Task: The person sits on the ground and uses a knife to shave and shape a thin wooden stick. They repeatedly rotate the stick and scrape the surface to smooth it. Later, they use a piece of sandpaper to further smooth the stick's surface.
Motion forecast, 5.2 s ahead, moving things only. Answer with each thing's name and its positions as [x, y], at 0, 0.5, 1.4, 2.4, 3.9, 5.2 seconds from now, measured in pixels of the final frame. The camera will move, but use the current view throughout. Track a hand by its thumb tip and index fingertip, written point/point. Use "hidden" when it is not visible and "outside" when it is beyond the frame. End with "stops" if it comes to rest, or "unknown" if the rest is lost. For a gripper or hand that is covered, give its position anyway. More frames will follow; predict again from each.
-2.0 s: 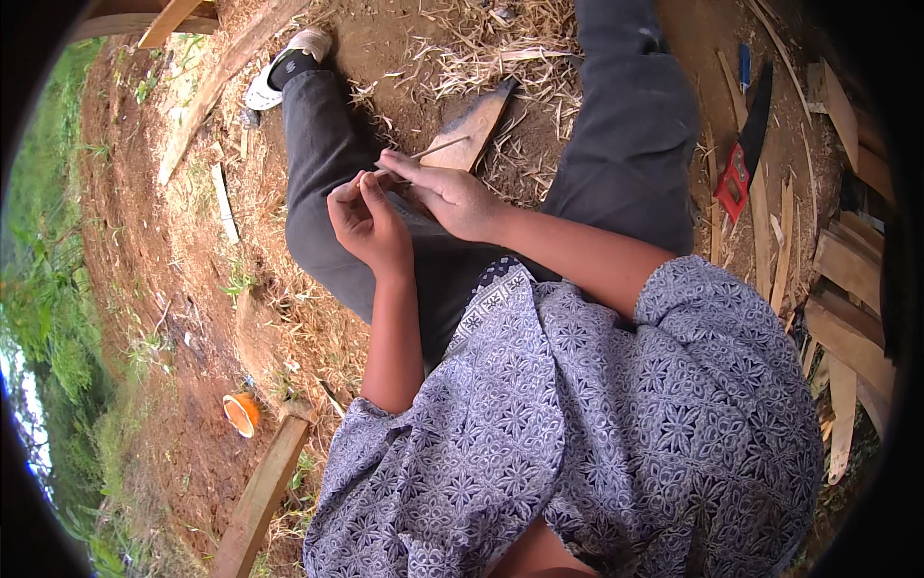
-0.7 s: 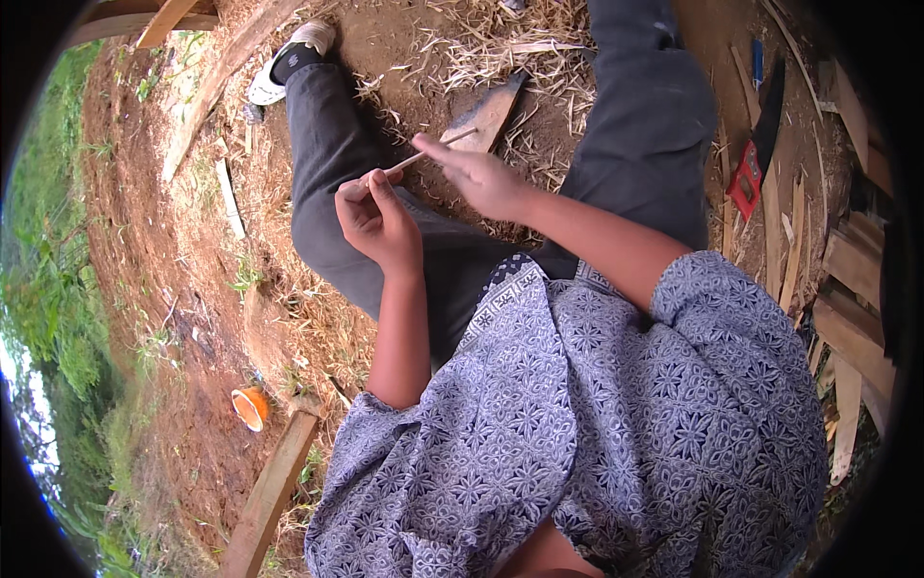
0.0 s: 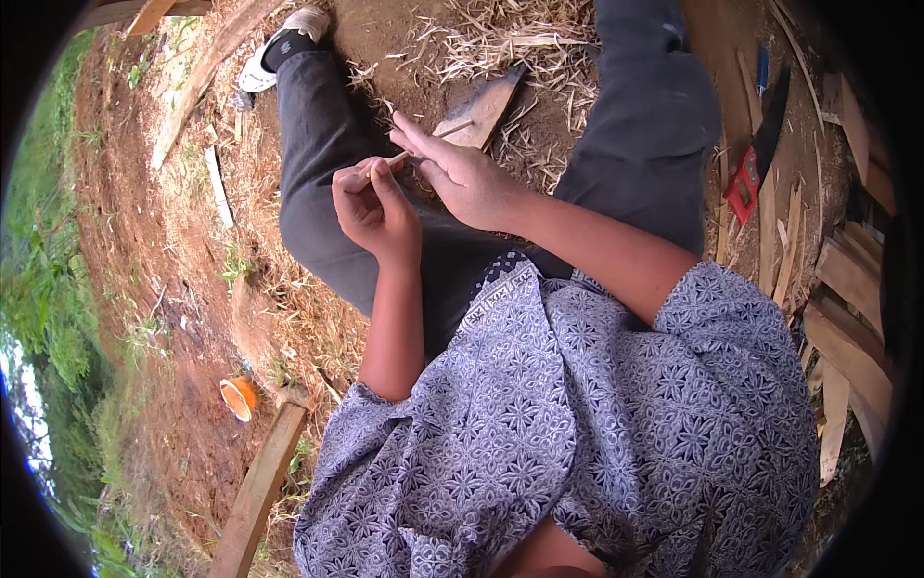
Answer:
thin wooden stick: [432, 139] [412, 153] [409, 154] [417, 155] [407, 148] [401, 148]
piece of purple-grey sandpaper: hidden [491, 119] [465, 118] hidden hidden [490, 83]
left hand: [380, 163]/[376, 181] [368, 165]/[365, 178] [388, 158]/[381, 171] [397, 167]/[398, 170] [367, 174]/[365, 172] [340, 153]/[346, 166]
right hand: [428, 166]/[402, 112] [486, 131]/[486, 121] [465, 134]/[465, 119] [438, 165]/[410, 130] [458, 138]/[444, 122] [500, 89]/[488, 70]

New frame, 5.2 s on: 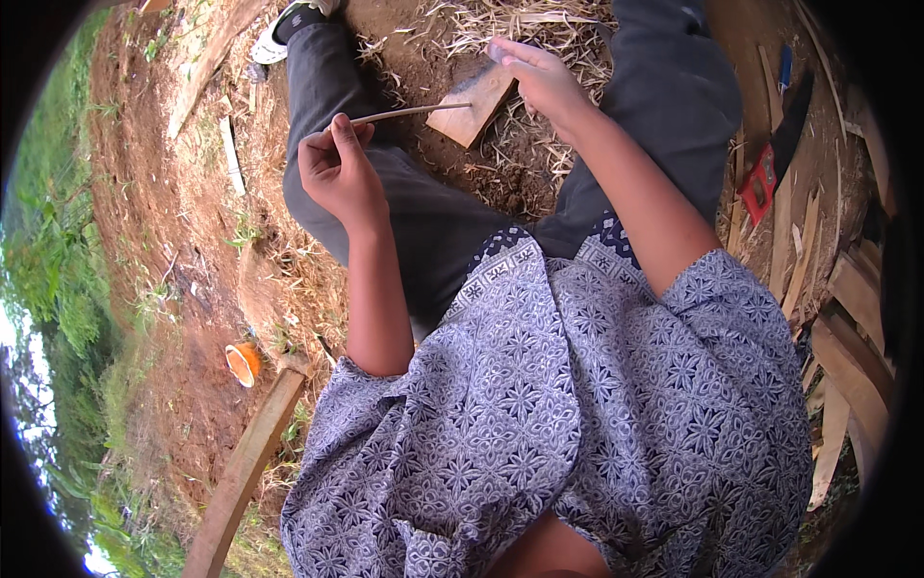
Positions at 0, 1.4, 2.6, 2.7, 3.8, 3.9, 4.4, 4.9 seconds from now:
thin wooden stick: [400, 114] [408, 129] [401, 122] [410, 111] [397, 119] [411, 119] [383, 128] [384, 132]
piece of purple-grey sandpaper: [497, 52] [492, 54] hidden hidden hidden [372, 116] [370, 112] hidden
left hand: [337, 119]/[344, 132] [365, 139]/[368, 132] [355, 128]/[352, 128] [355, 126]/[350, 125] [353, 138]/[348, 126] [358, 141]/[352, 131] stops
right hand: [506, 58]/[495, 39] [495, 69]/[488, 47] [425, 130]/[408, 97] [394, 143]/[370, 104] [460, 117]/[453, 96] [410, 145]/[387, 113] [410, 147]/[381, 115] [419, 146]/[393, 120]

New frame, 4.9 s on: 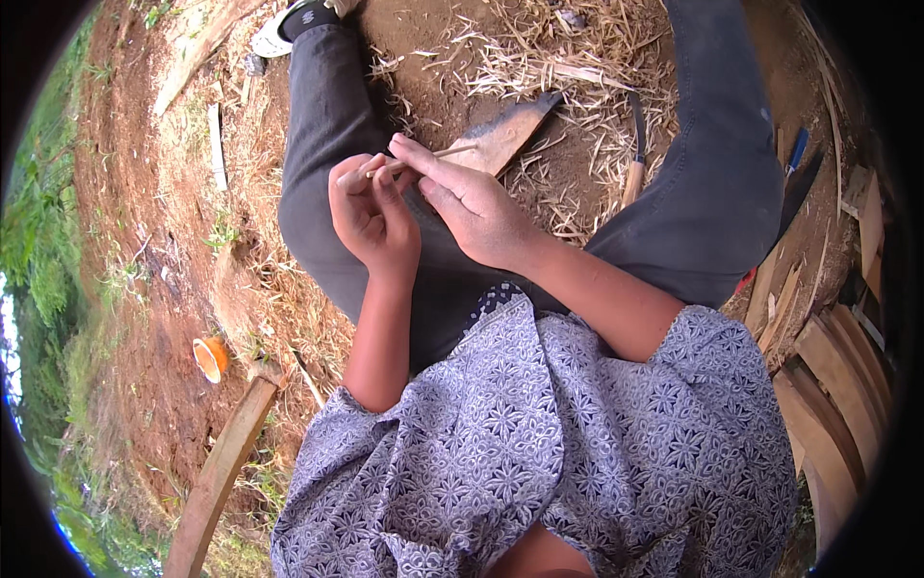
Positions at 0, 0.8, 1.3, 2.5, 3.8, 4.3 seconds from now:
thin wooden stick: [404, 165] [414, 150] [451, 69] [581, 207] [627, 201] [639, 186]
piece of purple-grey sandpaper: hidden hidden [590, 95] [656, 197] [756, 120] [756, 95]
left hand: [379, 170]/[377, 160] [388, 144]/[371, 126] [473, 121]/[492, 106] [505, 296]/[533, 232] [527, 270]/[536, 239] [516, 278]/[517, 278]
right hand: [433, 180]/[409, 148] [459, 155]/[441, 135] [601, 113]/[586, 84] [719, 212]/[647, 161] [773, 152]/[761, 116] [781, 127]/[754, 103]

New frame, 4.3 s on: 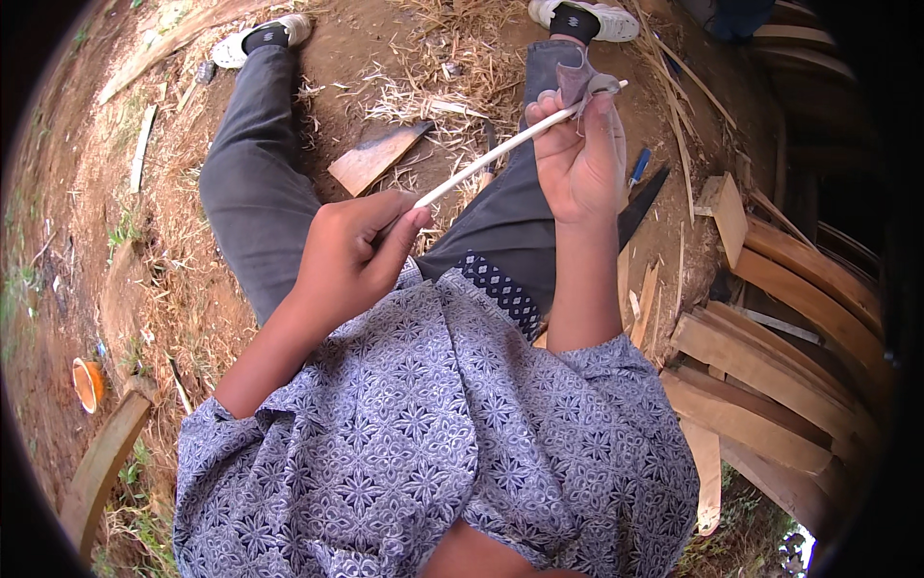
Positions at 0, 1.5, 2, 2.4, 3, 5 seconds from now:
thin wooden stick: [511, 144] [494, 126] [499, 118] [486, 98] [478, 116] [457, 127]
piece of purple-grey sandpaper: [585, 85] [517, 66] [471, 118] [431, 132] [459, 109] [464, 75]
left hand: [422, 214]/[420, 223] [422, 181]/[460, 228] [441, 208]/[425, 243] [444, 194]/[430, 214] [442, 196]/[432, 216] [418, 219]/[403, 229]
right hand: [602, 101]/[583, 89] [552, 69]/[532, 54] [508, 109]/[486, 92] [471, 118]/[444, 111] [487, 110]/[469, 97] [489, 65]/[473, 55]

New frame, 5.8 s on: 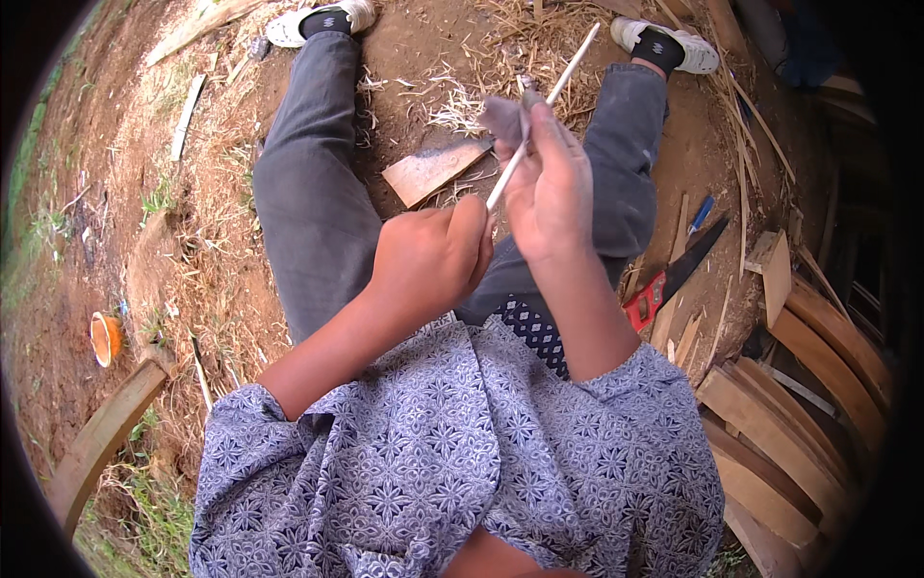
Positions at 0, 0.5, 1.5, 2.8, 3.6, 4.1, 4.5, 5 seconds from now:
thin wooden stick: [531, 133] [530, 117] [541, 158] [506, 119] [542, 173] [546, 157] [525, 146] [550, 162]
piece of purple-grey sandpaper: [511, 116] [480, 142] [563, 79] [455, 167] [574, 91] [552, 99] [498, 136] [567, 91]
left hand: [484, 216]/[465, 225] [469, 210]/[452, 219] [478, 237]/[464, 244] [477, 216]/[467, 229] [478, 255]/[465, 267] [488, 245]/[474, 256] [484, 245]/[472, 254] [492, 240]/[477, 254]
right hand: [540, 115]/[520, 100] [526, 115]/[510, 99] [568, 89]/[554, 74] [487, 162]/[457, 158] [566, 107]/[544, 92] [575, 100]/[549, 78] [533, 126]/[515, 111] [576, 102]/[565, 84]

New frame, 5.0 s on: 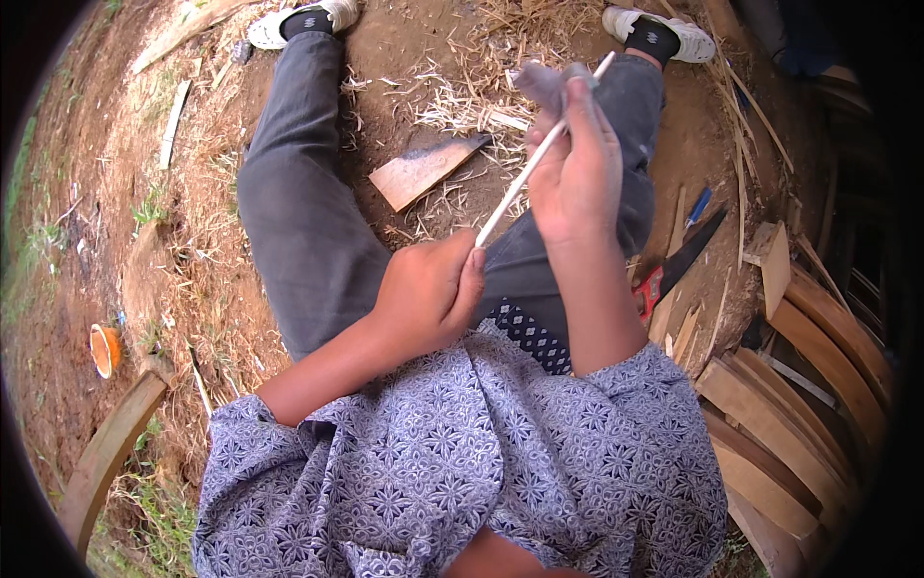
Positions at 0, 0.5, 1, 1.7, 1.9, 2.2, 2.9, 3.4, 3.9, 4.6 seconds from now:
thin wooden stick: [536, 159] [543, 156] [545, 159] [527, 118] [522, 137] [514, 121] [536, 146] [538, 135] [553, 135] [530, 114]
piece of purple-grey sandpaper: [552, 85] [556, 80] [563, 84] [471, 135] [524, 76] [490, 97] [544, 74] [531, 74] [556, 66] [535, 102]
left hand: [479, 243]/[464, 257] [477, 246]/[464, 262] [484, 246]/[472, 261] [472, 215]/[458, 233] [477, 230]/[465, 244] [472, 220]/[462, 236] [475, 233]/[463, 247] [483, 221]/[469, 240] [489, 233]/[475, 241] [475, 219]/[461, 237]
right hand: [562, 96]/[549, 78] [563, 89]/[540, 70] [590, 81]/[572, 61] [523, 113]/[505, 99] [543, 82]/[527, 65] [524, 87]/[506, 71] [562, 73]/[536, 62] [554, 79]/[533, 58] [564, 86]/[536, 69] [571, 121]/[553, 90]

